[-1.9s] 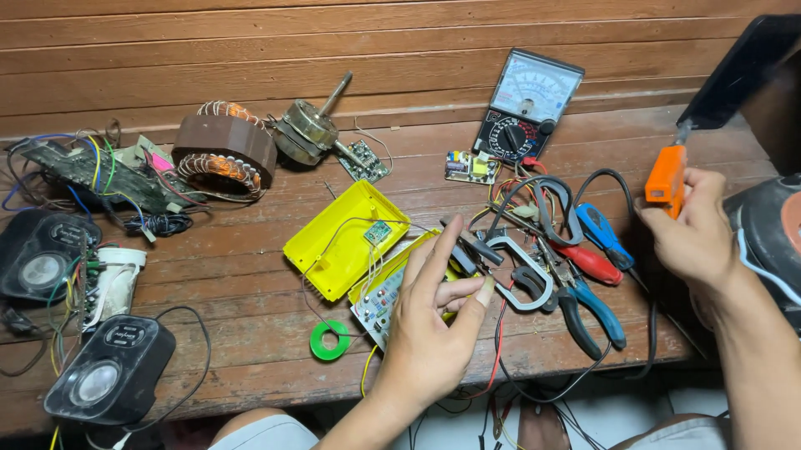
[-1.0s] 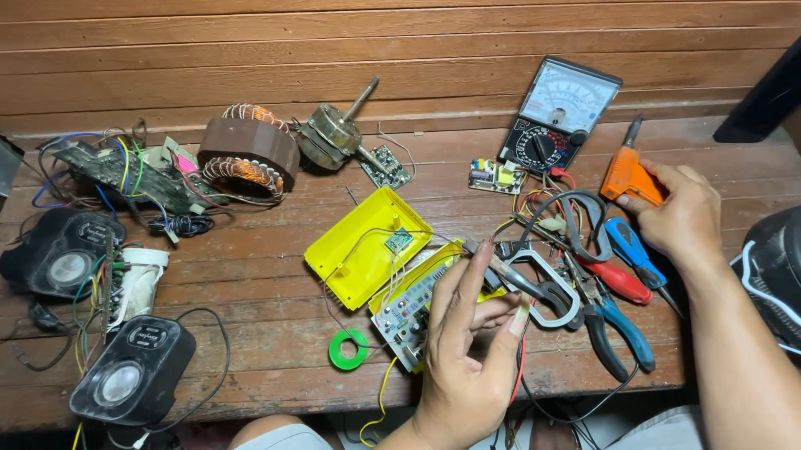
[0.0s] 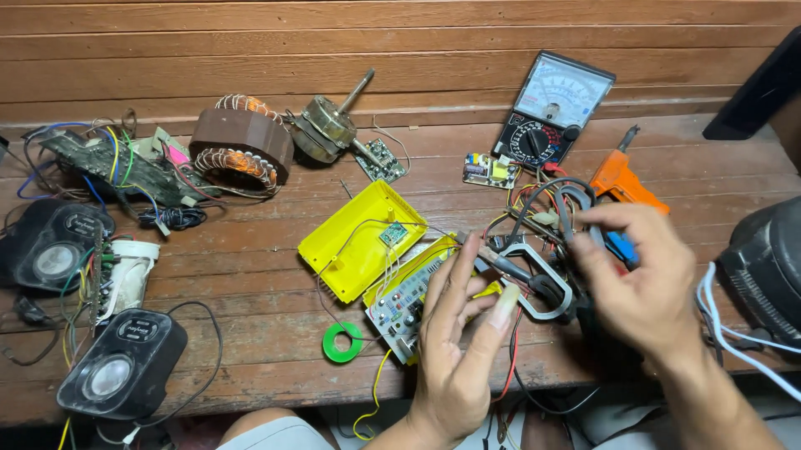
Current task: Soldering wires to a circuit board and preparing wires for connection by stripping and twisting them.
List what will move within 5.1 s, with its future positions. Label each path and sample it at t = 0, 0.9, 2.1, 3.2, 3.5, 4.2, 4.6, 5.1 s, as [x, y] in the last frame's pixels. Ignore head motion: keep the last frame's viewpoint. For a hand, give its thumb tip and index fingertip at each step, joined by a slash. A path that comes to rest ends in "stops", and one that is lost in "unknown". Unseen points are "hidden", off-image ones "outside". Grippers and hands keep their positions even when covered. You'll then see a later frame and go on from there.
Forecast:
small black-handled metal blade: [501, 262] [479, 273] [478, 272] [489, 263] [492, 271] stops
left hand: [504, 308]/[476, 241] [465, 278]/[438, 261] [461, 275]/[434, 254] [480, 272]/[464, 241] [483, 274]/[466, 244] [489, 271]/[473, 246] [483, 275]/[468, 240] [479, 275]/[464, 240]
right hand: [582, 239]/[582, 219] [520, 284]/[515, 277] [516, 286]/[517, 285] [515, 295]/[518, 290] [518, 302]/[520, 300] [525, 310]/[527, 307] [522, 310]/[528, 302] [524, 308]/[532, 301]

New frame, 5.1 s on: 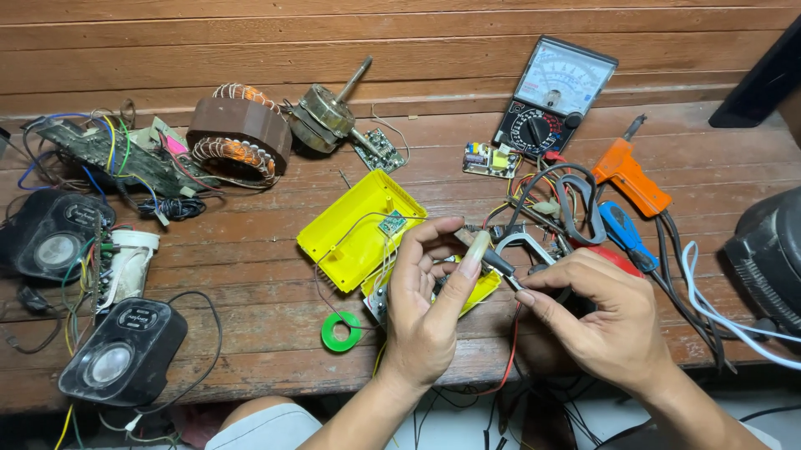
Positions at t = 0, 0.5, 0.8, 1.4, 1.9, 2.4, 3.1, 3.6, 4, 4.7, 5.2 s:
small black-handled metal blade: [488, 255] [480, 249] [482, 237] [469, 229] [466, 227] [493, 258] [503, 269] [508, 273] [507, 271] [511, 261] [507, 264]
left hand: [473, 261]/[459, 226] [465, 248]/[457, 219] [464, 248]/[459, 218] [454, 240]/[456, 224] [452, 240]/[457, 230] [471, 253]/[462, 233] [476, 260]/[472, 237] [480, 262]/[478, 242] [487, 265]/[482, 240] [505, 294]/[487, 223] [500, 288]/[481, 229]
right hand: [520, 295]/[528, 287] [528, 286]/[532, 281] [536, 278]/[542, 273] [539, 275]/[544, 274] [535, 276]/[541, 273] [530, 292]/[526, 282] [522, 292]/[527, 288] [522, 293]/[523, 285] [523, 293]/[523, 288] [528, 289]/[531, 284] [526, 290]/[529, 283]

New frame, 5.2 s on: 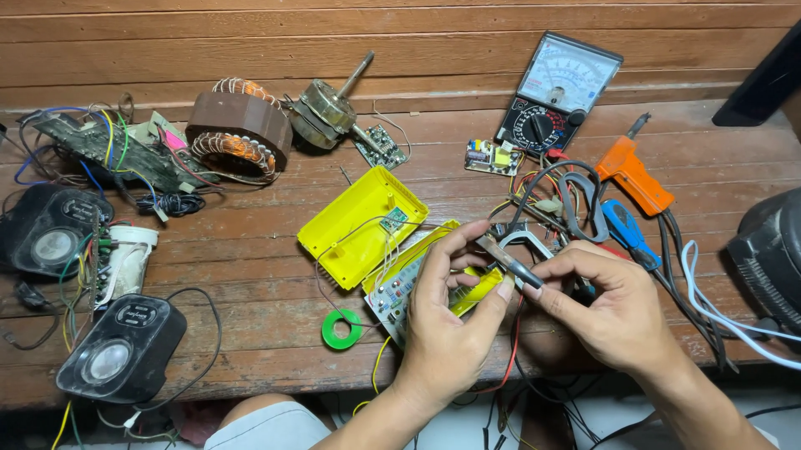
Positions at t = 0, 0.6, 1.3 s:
small black-handled metal blade: [511, 262] [496, 265] [491, 264]
left hand: [504, 286]/[485, 227] [498, 286]/[470, 234] [495, 281]/[463, 231]

